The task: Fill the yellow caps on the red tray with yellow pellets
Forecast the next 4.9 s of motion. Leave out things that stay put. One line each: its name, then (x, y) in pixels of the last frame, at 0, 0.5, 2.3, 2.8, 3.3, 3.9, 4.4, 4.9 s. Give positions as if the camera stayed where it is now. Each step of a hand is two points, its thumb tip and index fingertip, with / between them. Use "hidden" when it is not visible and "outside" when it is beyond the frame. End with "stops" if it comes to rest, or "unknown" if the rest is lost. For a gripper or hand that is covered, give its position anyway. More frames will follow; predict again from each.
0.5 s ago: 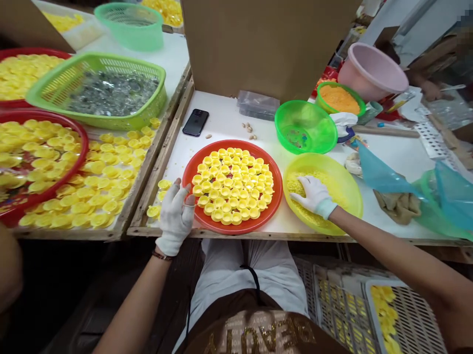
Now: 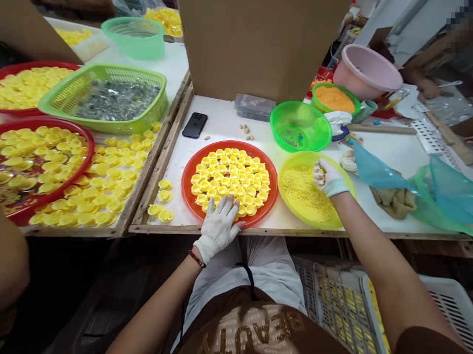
left hand: (243, 222)/(241, 204) (256, 227)/(254, 205) unknown

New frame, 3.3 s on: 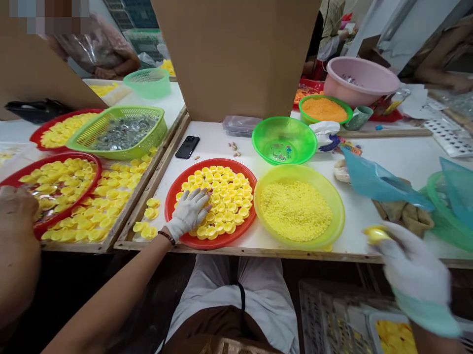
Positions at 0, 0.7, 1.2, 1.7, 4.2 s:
left hand: (210, 206)/(212, 197) (211, 212)/(211, 201) (211, 210)/(211, 200) (201, 194)/(205, 184) (212, 202)/(212, 189)
right hand: (345, 225)/(357, 216) (211, 187)/(212, 191) (212, 185)/(212, 187) (278, 204)/(284, 197) (259, 217)/(250, 195)

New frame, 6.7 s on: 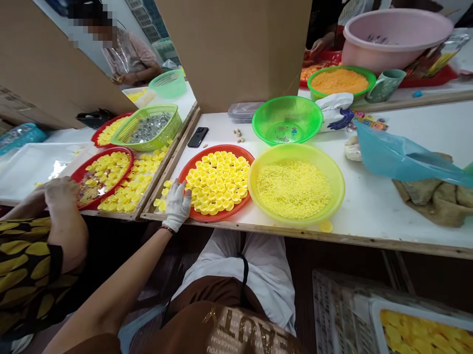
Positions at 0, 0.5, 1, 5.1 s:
left hand: (191, 189)/(189, 180) (212, 181)/(214, 175) (212, 183)/(214, 177) (207, 175)/(209, 164)

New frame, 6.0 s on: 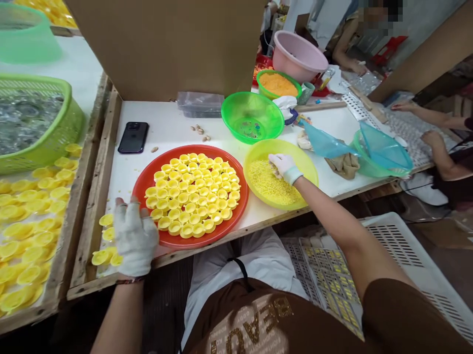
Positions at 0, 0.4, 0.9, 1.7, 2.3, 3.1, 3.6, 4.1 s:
handful of yellow pellets: (273, 168) (251, 166) (220, 192) (219, 170) (219, 156) (198, 146) hidden hidden
left hand: (141, 209)/(132, 195) (136, 197)/(125, 200) (138, 214)/(129, 203) (148, 236)/(143, 230) stops
right hand: (268, 155)/(270, 163) (244, 143)/(245, 156) (219, 169)/(219, 182) unknown

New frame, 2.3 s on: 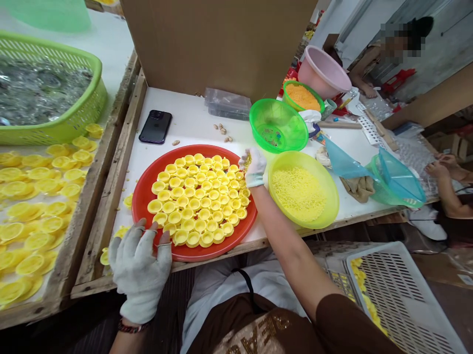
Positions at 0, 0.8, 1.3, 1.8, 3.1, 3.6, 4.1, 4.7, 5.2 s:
handful of yellow pellets: (247, 160) (228, 147) hidden hidden hidden hidden hidden hidden hidden
handful of yellow pellets: hidden hidden hidden hidden (225, 145) (220, 143) (215, 141) (193, 142) (182, 146)
right hand: (247, 142)/(245, 152) (230, 125)/(228, 141) (233, 124)/(232, 139) (281, 195)/(290, 194) (226, 129)/(221, 135) unknown

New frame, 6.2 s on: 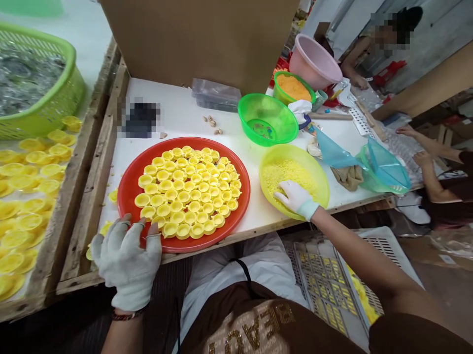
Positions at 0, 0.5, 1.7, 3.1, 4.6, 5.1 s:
handful of yellow pellets: hidden (265, 181) (231, 174) hidden hidden hidden
right hand: (275, 195)/(280, 195) (263, 155)/(261, 172) (235, 153)/(231, 166) unknown

